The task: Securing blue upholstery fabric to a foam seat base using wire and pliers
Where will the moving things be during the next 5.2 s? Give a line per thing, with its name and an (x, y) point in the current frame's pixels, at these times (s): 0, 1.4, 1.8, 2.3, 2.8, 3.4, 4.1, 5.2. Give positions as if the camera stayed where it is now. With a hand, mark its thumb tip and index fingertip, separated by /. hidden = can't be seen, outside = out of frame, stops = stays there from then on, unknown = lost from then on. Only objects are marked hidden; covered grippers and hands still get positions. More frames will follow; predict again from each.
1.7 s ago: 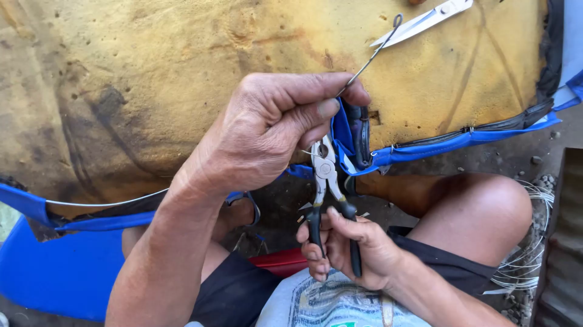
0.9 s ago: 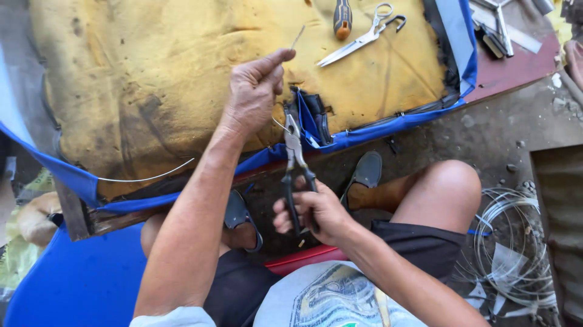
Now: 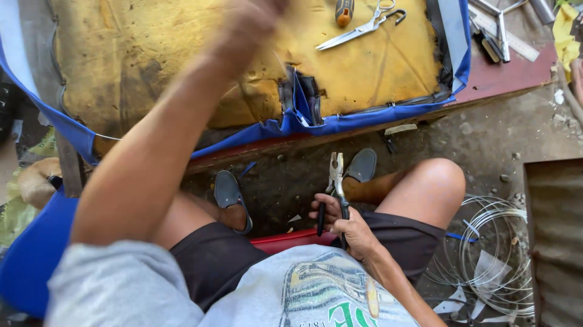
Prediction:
black-handled pliers: (335, 193) (407, 52) stops
short piece of wire: hidden (282, 65) (286, 58) (298, 113) (311, 168) (325, 147) (288, 84) (326, 146)
blue upholstery fabric: (299, 120) (321, 106) (320, 112) (322, 110) (315, 112) (321, 110) (328, 112) (315, 108)
left hand: (294, 101)/(315, 102) (316, 102)/(306, 80) (320, 101)/(314, 80) (328, 98)/(319, 73) (319, 179)/(321, 177) (334, 142)/(325, 131) (318, 109)/(303, 114) (323, 120)/(323, 142)
right hand: (332, 234)/(317, 196) (327, 103)/(335, 108) (328, 100)/(330, 103) (332, 102)/(338, 92) (322, 101)/(332, 93) (326, 103)/(340, 98) (331, 107)/(345, 102) (335, 94)/(343, 94)

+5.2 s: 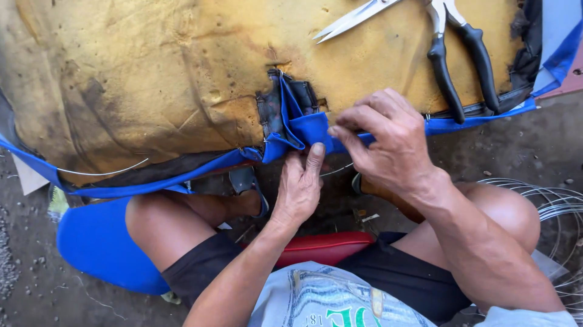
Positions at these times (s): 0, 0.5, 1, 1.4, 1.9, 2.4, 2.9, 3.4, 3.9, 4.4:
short piece of wire: (323, 174) (311, 187) (323, 182) (333, 210) (308, 207) (321, 150) (322, 161) (317, 157) (332, 146) (330, 121)
blue upholstery fabric: (308, 130) (307, 131) (296, 140) (296, 140) (296, 140) (301, 139) (303, 141) (299, 141) (309, 142) (312, 137)
left hand: (319, 145)/(324, 163) (321, 141)/(319, 163) (305, 167)/(319, 165) (312, 226)/(327, 222) (305, 205)/(303, 215) (296, 136)/(289, 134) (307, 135)/(294, 133) (300, 141)/(299, 127) (324, 125)/(309, 124) (312, 116)/(325, 110)
right hand: (328, 123)/(340, 123) (316, 175)/(309, 162) (343, 176)/(347, 178) (356, 199)/(358, 204) (309, 222)/(313, 214) (313, 147)/(315, 146) (315, 142)/(316, 131) (310, 139)/(309, 136) (323, 130)/(321, 126) (323, 124)/(326, 128)

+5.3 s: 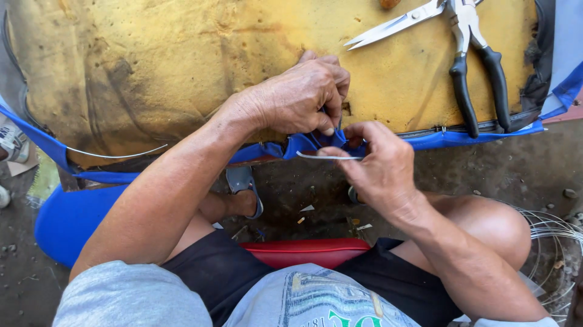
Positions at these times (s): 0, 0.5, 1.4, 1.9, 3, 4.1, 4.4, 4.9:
short piece of wire: (348, 158) (348, 154) (367, 131) (340, 131) (349, 156) (361, 142) (358, 149) (352, 134)
blue upholstery fabric: (326, 141) (327, 139) (332, 140) (321, 133) (334, 142) (337, 133) stops
left hand: (329, 139)/(332, 129) (328, 131)/(315, 128) (314, 130)/(310, 130) (323, 136)/(306, 136) (349, 136)/(334, 127) (329, 134)/(330, 117) (335, 131)/(323, 120) (334, 126)/(324, 120)
right hand: (321, 150)/(347, 135) (327, 149)/(337, 127) (336, 141)/(339, 140) (326, 124)/(338, 123) (334, 156)/(341, 145) (341, 131)/(346, 134) (343, 129)/(347, 131) (341, 125)/(342, 124)

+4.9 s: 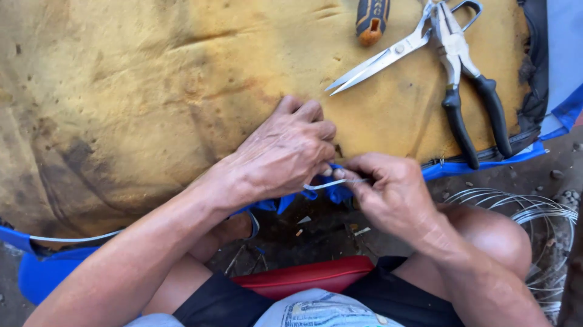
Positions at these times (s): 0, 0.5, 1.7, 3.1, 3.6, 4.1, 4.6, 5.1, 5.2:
short piece of wire: (351, 181) (411, 237) (421, 250) hidden hidden hidden hidden hidden hidden
blue upholstery fabric: (330, 182) (329, 183) (332, 181) (357, 152) (229, 173) (243, 164) (338, 169) (342, 172) (344, 171)
left hand: (330, 171)/(319, 165) (332, 164)/(316, 164) (332, 150)/(330, 147) (388, 97)/(386, 83) (145, 93)/(139, 78) (262, 102)/(260, 82) (353, 136)/(359, 120) (362, 153)/(357, 140) (360, 156)/(355, 143)
right hand: (338, 172)/(339, 171) (416, 240)/(405, 229) (406, 240)/(405, 235) (463, 195)/(458, 166) unknown

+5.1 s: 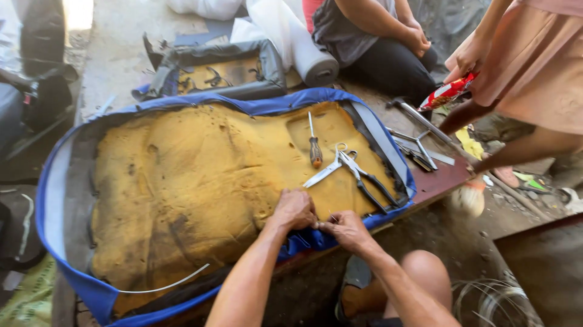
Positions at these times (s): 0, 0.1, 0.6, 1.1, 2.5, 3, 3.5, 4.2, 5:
short piece of wire: hidden hidden (332, 218) hidden (359, 244) (371, 238) (368, 212) (364, 244) (347, 244)
blue upholstery fabric: (310, 238) (311, 236) (324, 237) (314, 237) (324, 236) stops
left hand: (318, 221)/(314, 217) (316, 222)/(312, 218) (321, 252)/(315, 237) (316, 258)/(317, 238) (306, 257)/(323, 230) (309, 259)/(325, 231) (307, 256)/(324, 230) (306, 253)/(324, 230) (310, 251)/(322, 229)
right hand: (319, 227)/(325, 231) (320, 225)/(324, 231) (322, 225)/(325, 228) (323, 231)/(327, 236) (353, 241)/(352, 240) (352, 234)/(347, 229) (354, 229)/(347, 231) (340, 239)/(335, 237) (334, 240)/(333, 240)

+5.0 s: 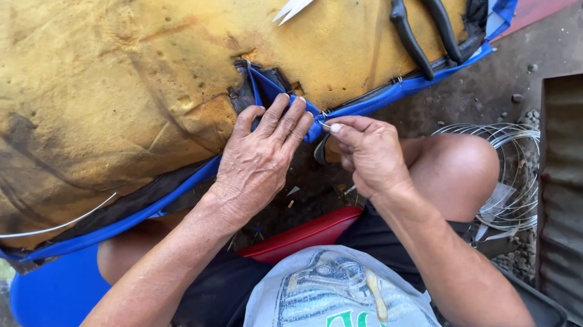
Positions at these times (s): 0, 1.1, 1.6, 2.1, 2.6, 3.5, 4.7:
short piece of wire: (351, 133) (387, 137) (393, 135) (401, 129) (383, 133) (353, 140) (334, 132)
right hand: (330, 127)/(328, 124) (333, 131)/(335, 120) (338, 134)/(341, 141) (346, 142)/(350, 146) (335, 129)/(332, 127) (339, 136)/(328, 137) (325, 133)/(317, 128)

